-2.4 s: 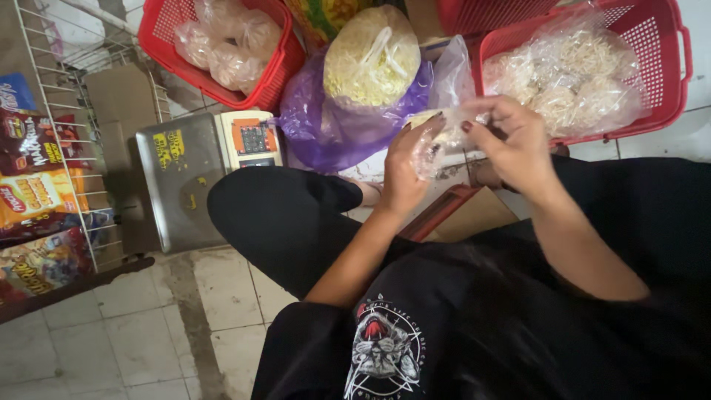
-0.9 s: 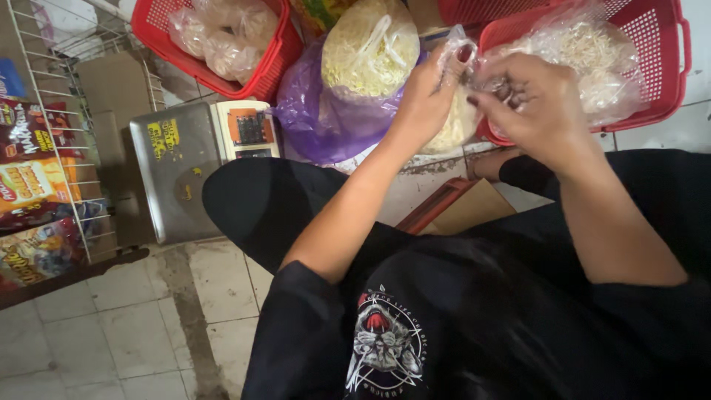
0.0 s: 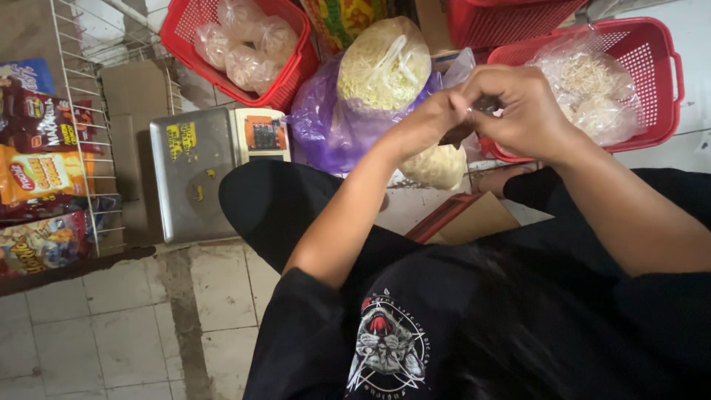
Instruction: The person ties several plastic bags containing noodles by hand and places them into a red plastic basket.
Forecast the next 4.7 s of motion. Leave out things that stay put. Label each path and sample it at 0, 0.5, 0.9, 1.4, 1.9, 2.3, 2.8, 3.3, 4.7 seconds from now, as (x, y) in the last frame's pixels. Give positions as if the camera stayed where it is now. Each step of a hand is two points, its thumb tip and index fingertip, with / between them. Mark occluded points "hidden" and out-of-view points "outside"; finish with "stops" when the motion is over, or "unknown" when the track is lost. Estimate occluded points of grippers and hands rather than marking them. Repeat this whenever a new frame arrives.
small clear plastic bag of noodles: (435, 162) (447, 154) (446, 164) (434, 177) (434, 181) (437, 241) (418, 105) (441, 140) (460, 153)
left hand: (454, 100)/(480, 113) (459, 120)/(459, 117) (455, 109)/(452, 129) (464, 132)/(456, 149) (467, 145)/(459, 160) (462, 213)/(466, 203) (417, 120)/(418, 115) (433, 114)/(437, 103) (435, 151)/(440, 145)
right hand: (459, 112)/(462, 108) (524, 55)/(538, 54) (513, 60)/(525, 44) (485, 141)/(482, 131) (477, 154)/(472, 154) (524, 185)/(533, 207) (480, 89)/(479, 106) (456, 106)/(452, 81) (460, 182)/(464, 176)

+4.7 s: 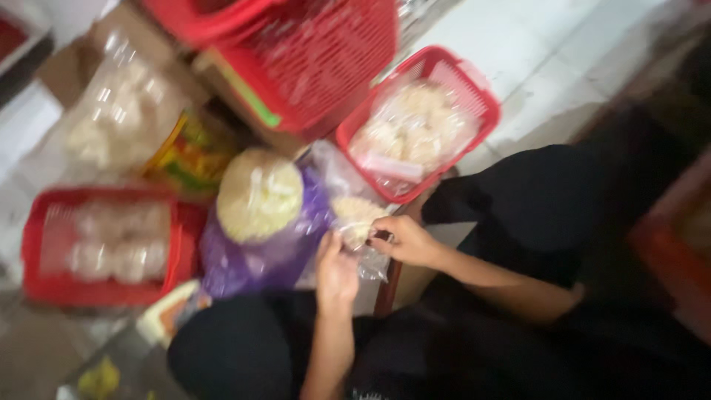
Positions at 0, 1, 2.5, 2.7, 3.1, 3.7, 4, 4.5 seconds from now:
small clear plastic bag of noodles: (358, 226) (367, 244) (345, 230) (363, 244) (358, 231) (348, 239) (335, 263) (340, 258)
left hand: (338, 234)/(339, 227) (341, 246)/(330, 257) (358, 237)/(315, 194) (363, 222)/(332, 186) (356, 213)/(352, 195) (339, 208)/(315, 181) (320, 221)/(291, 195) (346, 227)/(327, 190)
right hand: (370, 250)/(372, 243) (378, 210)/(373, 212) (341, 210)/(339, 207) (329, 220)/(318, 216) (328, 216)/(308, 206) (347, 220)/(338, 211) (333, 245)/(312, 224) (328, 229)/(314, 223)

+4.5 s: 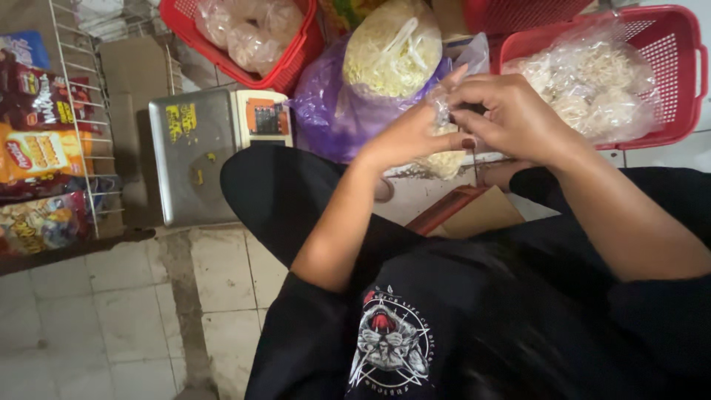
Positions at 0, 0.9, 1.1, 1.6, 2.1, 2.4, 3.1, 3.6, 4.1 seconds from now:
small clear plastic bag of noodles: (442, 158) (455, 137) (456, 134) (460, 145) (460, 160) (456, 161) (490, 138) (481, 143) (479, 143)
left hand: (466, 132)/(471, 82) (474, 99)/(480, 90) (473, 98)/(476, 93) (461, 104)/(452, 119) (469, 119)/(462, 130) (466, 133)/(457, 143) (490, 111)/(497, 92) (476, 114)/(490, 92) (489, 109)/(487, 96)
right hand: (459, 119)/(449, 103) (475, 91)/(467, 74) (500, 70)/(499, 68) (546, 39)/(550, 36) (492, 120)/(485, 106) (517, 128)/(523, 138) (520, 121)/(505, 74) (513, 105)/(516, 91) (504, 116)/(497, 87)

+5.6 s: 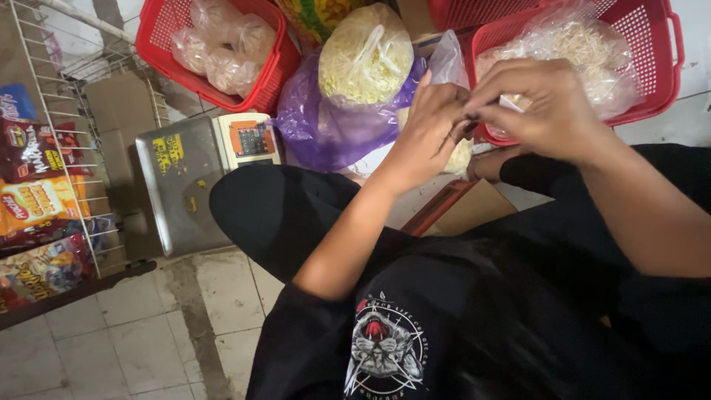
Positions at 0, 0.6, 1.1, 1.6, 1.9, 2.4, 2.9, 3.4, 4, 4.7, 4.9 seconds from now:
small clear plastic bag of noodles: (457, 153) (448, 159) (442, 183) (411, 105) (539, 41) (426, 144) (435, 76) (557, 69) (408, 151) (484, 24) (526, 18)
left hand: (465, 125)/(471, 110) (452, 127)/(444, 136) (452, 164)/(445, 155) (414, 79)/(417, 71) (453, 94)/(467, 87) (425, 101)/(425, 96) (409, 67)/(415, 57) (442, 47)/(442, 38) (409, 83)/(413, 80) (425, 79)/(426, 66) (437, 77)/(435, 70)
right hand: (479, 109)/(473, 104) (497, 110)/(485, 75) (482, 154)/(487, 159) (466, 98)/(458, 102) (453, 126)/(450, 134) (456, 95)/(456, 91) (435, 85)/(429, 98) (454, 102)/(439, 97) (438, 103)/(444, 108) (441, 98)/(431, 100) (445, 101)/(439, 98)

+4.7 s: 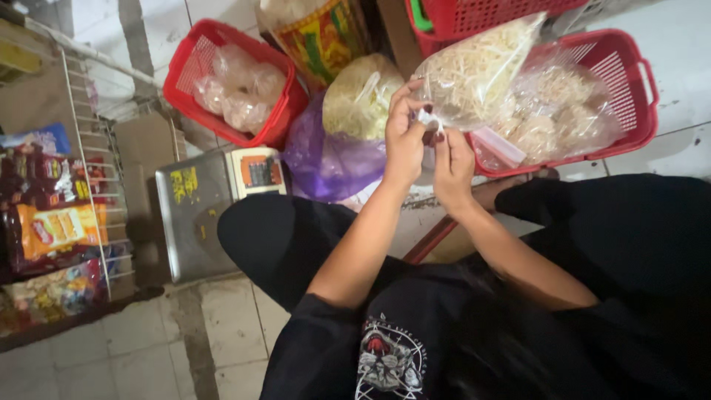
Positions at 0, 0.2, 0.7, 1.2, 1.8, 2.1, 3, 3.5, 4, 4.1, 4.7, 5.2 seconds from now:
small clear plastic bag of noodles: (475, 76) (509, 72) (494, 65) (476, 142) (461, 176) (462, 169) (474, 158) (490, 140) (486, 140) stops
left hand: (426, 121)/(426, 110) (435, 120)/(432, 113) (449, 115)/(450, 105) (459, 146)/(461, 138) (458, 151)/(458, 144) (453, 148)/(453, 143) (468, 137)/(469, 132) (467, 142)/(470, 137) (468, 143)/(469, 139) (467, 144)/(469, 138) (462, 148)/(467, 141) (459, 147)/(458, 143)
right hand: (440, 137)/(431, 138) (443, 140)/(438, 137) (469, 130)/(460, 131) (479, 165)/(480, 163) (472, 158)/(474, 154) (468, 158)/(470, 155) (481, 152)/(480, 140) (475, 157)/(479, 145) (474, 154)/(478, 146) (475, 154)/(478, 146) (475, 158)/(476, 149) (469, 159)/(468, 150)

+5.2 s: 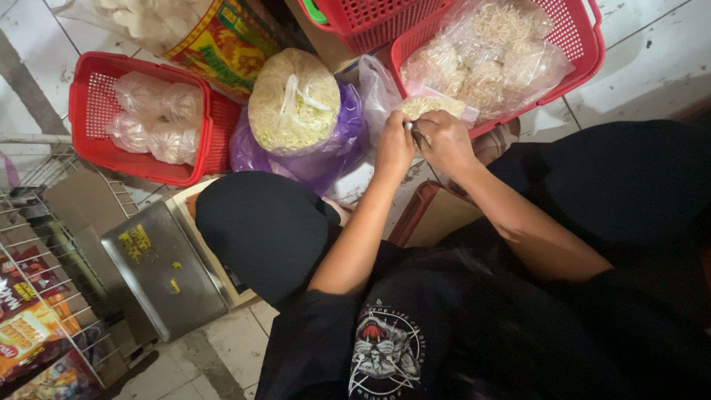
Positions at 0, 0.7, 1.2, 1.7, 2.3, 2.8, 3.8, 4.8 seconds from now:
small clear plastic bag of noodles: (429, 114) (428, 120) (425, 121) (418, 120) (377, 153) (404, 143) (416, 149) (405, 158)
left hand: (407, 123)/(406, 119) (419, 126)/(416, 118) (419, 125)/(416, 117) (412, 125)/(408, 120) (377, 147)/(368, 145) (395, 135)/(387, 130) (402, 132)/(405, 111) (391, 130)/(395, 124)
right hand: (420, 135)/(416, 127) (429, 128)/(428, 117) (430, 124)/(425, 116) (423, 129)/(418, 122) (379, 153)/(379, 146) (408, 138)/(408, 132) (407, 123)/(408, 121) (398, 142)/(394, 121)

